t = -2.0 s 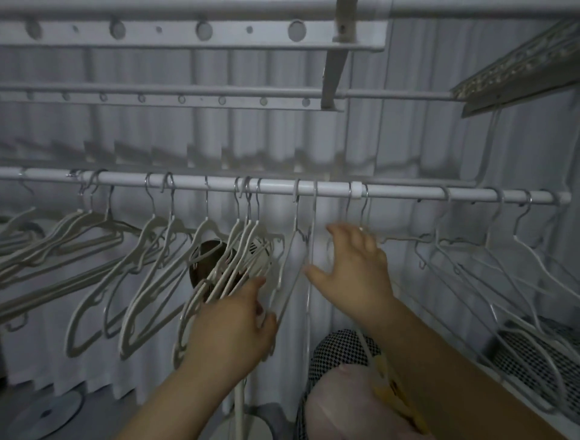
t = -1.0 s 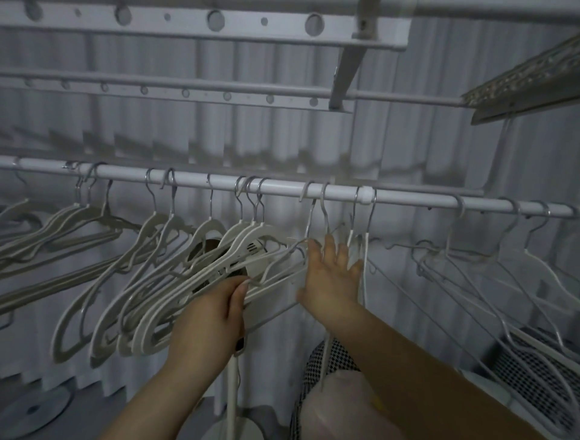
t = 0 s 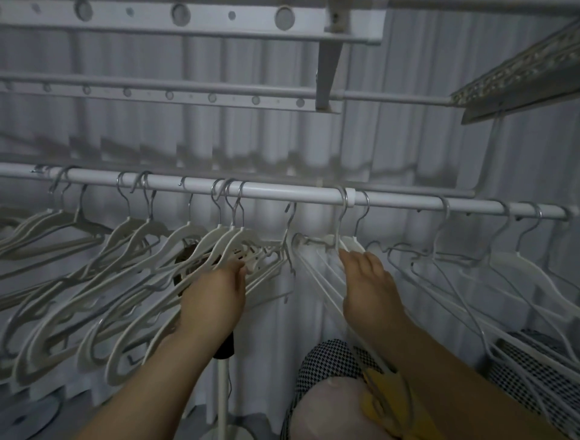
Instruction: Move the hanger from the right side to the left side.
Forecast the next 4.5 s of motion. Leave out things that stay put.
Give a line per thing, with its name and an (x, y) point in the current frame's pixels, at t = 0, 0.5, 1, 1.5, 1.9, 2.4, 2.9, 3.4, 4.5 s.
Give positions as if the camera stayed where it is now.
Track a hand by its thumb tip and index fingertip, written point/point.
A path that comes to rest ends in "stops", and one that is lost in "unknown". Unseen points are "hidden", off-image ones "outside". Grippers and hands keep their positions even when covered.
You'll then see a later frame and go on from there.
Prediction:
white wire hanger: (258, 281) (207, 381) outside hidden hidden outside outside (308, 316) (327, 315)
pair of white plastic hangers: (190, 281) (190, 281) (190, 281) (190, 281) (190, 281) (190, 281) (190, 281) (190, 281) (250, 296)
left hand: (241, 256)/(244, 257) (137, 348)/(153, 342) unknown
right hand: (348, 286)/(339, 239) (284, 334)/(277, 313) outside outside outside (337, 368)/(342, 319) (350, 330)/(370, 275) (354, 314)/(360, 269) (307, 278)/(308, 240)

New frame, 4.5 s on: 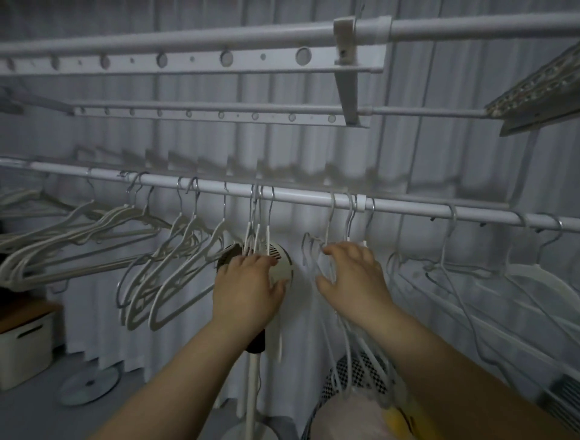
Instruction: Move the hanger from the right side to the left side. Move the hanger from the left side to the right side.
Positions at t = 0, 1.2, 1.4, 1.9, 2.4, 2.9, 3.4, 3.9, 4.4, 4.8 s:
white wire hanger: (331, 304) (347, 310) (350, 309) hidden hidden hidden hidden hidden hidden hidden
white wire hanger: hidden (240, 284) (240, 284) (240, 284) (248, 272) (267, 261) (241, 293) (163, 406) outside outside
pair of white plastic hangers: (263, 277) (280, 277) (307, 291) (343, 305) (337, 289) (349, 290) (348, 291) (337, 296) stops
left hand: (284, 271)/(276, 250) (266, 306)/(268, 265) (303, 323)/(304, 281) (302, 290)/(305, 281) (233, 282)/(238, 274) (253, 243)/(254, 246) (221, 280)/(228, 277) (96, 368)/(100, 373) outside outside
right hand: (314, 269)/(319, 238) (340, 286)/(337, 253) (333, 280)/(342, 249) (320, 283)/(334, 243) (346, 284)/(345, 247) (362, 287)/(353, 256) (367, 292)/(355, 264) (235, 357)/(249, 331) outside/(128, 420) outside

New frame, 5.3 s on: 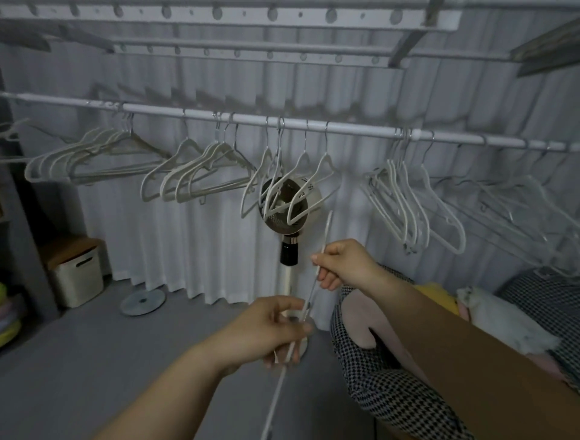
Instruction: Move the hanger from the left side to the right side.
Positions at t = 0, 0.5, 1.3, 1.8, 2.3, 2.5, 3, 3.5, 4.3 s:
white wire hanger: (301, 327) (316, 273) (330, 204) (333, 210) (333, 210) (333, 210) (350, 210) (369, 199) (361, 190)
white plastic hanger with metal hook: (290, 183) (290, 183) (290, 183) (290, 183) (292, 183) (289, 186) (286, 185) (294, 182) (288, 232)
pair of white plastic hangers: (391, 204) (391, 204) (378, 205) (385, 202) (386, 193) stops
white plastic hanger with metal hook: (314, 191) (314, 191) (314, 191) (314, 191) (304, 190) (303, 195) (325, 191) (353, 192) (346, 185)
left hand: (315, 318)/(313, 307) (326, 243)/(340, 240) (348, 175)/(352, 167) (343, 162)/(339, 151) (296, 178)/(288, 161) (291, 179)/(283, 172) (283, 185)/(288, 186) (292, 179)/(294, 187) (272, 218)/(272, 225)
right hand: (307, 255)/(316, 269) (356, 201)/(355, 198) (370, 188)/(375, 165) (362, 165)/(367, 146) (305, 160)/(321, 142) (304, 170)/(318, 149) (319, 179)/(328, 158) (360, 183)/(351, 160) (314, 178)/(315, 155)

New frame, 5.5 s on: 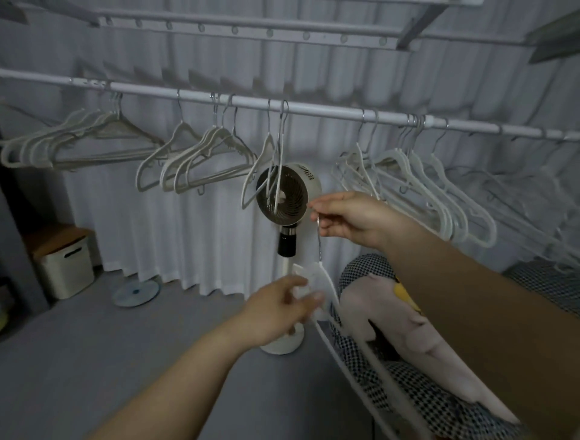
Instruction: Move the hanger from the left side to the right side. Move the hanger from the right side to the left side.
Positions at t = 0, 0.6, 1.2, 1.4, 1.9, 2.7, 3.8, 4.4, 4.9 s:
white plastic hanger with metal hook: (340, 331) (311, 260) (311, 189) (313, 182) (328, 180) (319, 178) (329, 175) stops
white wire hanger: (279, 168) (279, 168) (279, 168) (279, 168) (279, 168) (279, 168) (253, 158) (273, 161) (258, 186)
white plastic hanger with metal hook: (362, 177) (362, 177) (341, 183) (348, 183) (352, 182) (334, 178) (341, 177) stops
white plastic hanger with metal hook: hidden hidden hidden hidden (275, 169) hidden (277, 167) (316, 171) (303, 164)
left hand: (323, 290)/(312, 276) (295, 254)/(303, 245) (302, 185)/(304, 174) (314, 172)/(313, 162) (331, 165)/(331, 159) (270, 149)/(270, 141) (239, 157)/(245, 152) (267, 147)/(274, 147) (233, 179)/(243, 174)
right hand: (308, 208)/(305, 206) (321, 172)/(318, 170) (331, 172)/(336, 149) (336, 175)/(344, 146) (343, 173)/(348, 147) (310, 152)/(307, 135) (277, 152)/(285, 142) (309, 157)/(317, 143) (283, 155)/(286, 147)

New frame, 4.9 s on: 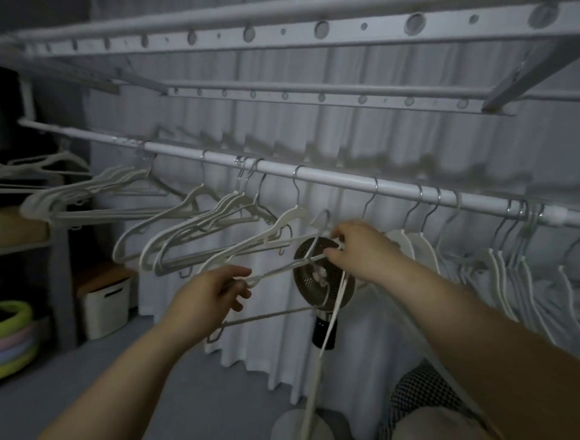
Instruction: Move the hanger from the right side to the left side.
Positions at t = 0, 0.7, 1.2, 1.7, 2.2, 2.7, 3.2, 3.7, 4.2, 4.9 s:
white wire hanger: (276, 290) (116, 404) outside outside outside (192, 429) (255, 349) (316, 272) (325, 266) (339, 270)
white plastic hanger with metal hook: (344, 286) (195, 341) (195, 341) (195, 341) (195, 341) (313, 283) (361, 289) (381, 292) (377, 291) (367, 278)
left hand: (240, 277)/(255, 273) outside outside/(6, 359) outside outside (182, 403)/(198, 405) (267, 315)/(278, 317) (321, 243)/(334, 246) (329, 237)/(341, 242) (241, 208)/(245, 199)
right hand: (319, 247)/(326, 234) (201, 292)/(196, 317) (176, 333)/(159, 349) (191, 360)/(192, 384) (204, 342)/(212, 379) (293, 288)/(294, 289) (347, 283)/(344, 265) (360, 271)/(361, 242) (369, 266)/(367, 238) (317, 201)/(320, 172)

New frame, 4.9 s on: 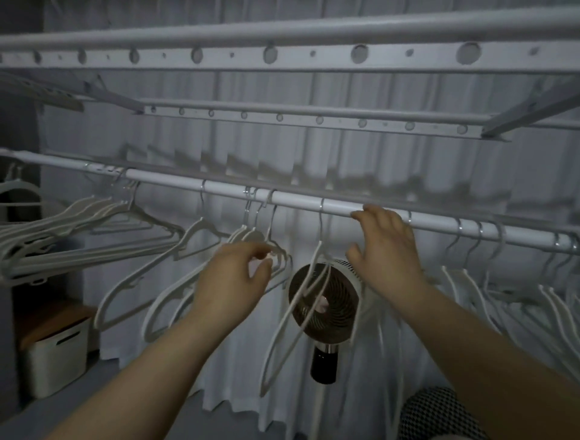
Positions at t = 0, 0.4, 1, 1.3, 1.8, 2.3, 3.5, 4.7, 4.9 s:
white wire hanger: (381, 318) hidden hidden hidden hidden (365, 302) stops
white wire hanger: (249, 281) (249, 281) (230, 277) (231, 273) (275, 272) (226, 327) outside (230, 336) (258, 303)
white plastic hanger with metal hook: (401, 319) (392, 310) stops
left hand: (267, 254)/(269, 241) (215, 285)/(217, 255) (177, 268)/(193, 269) (189, 246)/(201, 248) (240, 242)/(248, 246) (167, 307)/(176, 320) outside (223, 326)/(236, 304) (256, 293)/(264, 274)
right hand: (351, 240)/(350, 206) (300, 222)/(314, 186) (312, 218)/(325, 191) (322, 217)/(330, 193) (328, 219)/(333, 191) (267, 285)/(279, 279) outside (276, 295)/(272, 276) (320, 249)/(319, 212)

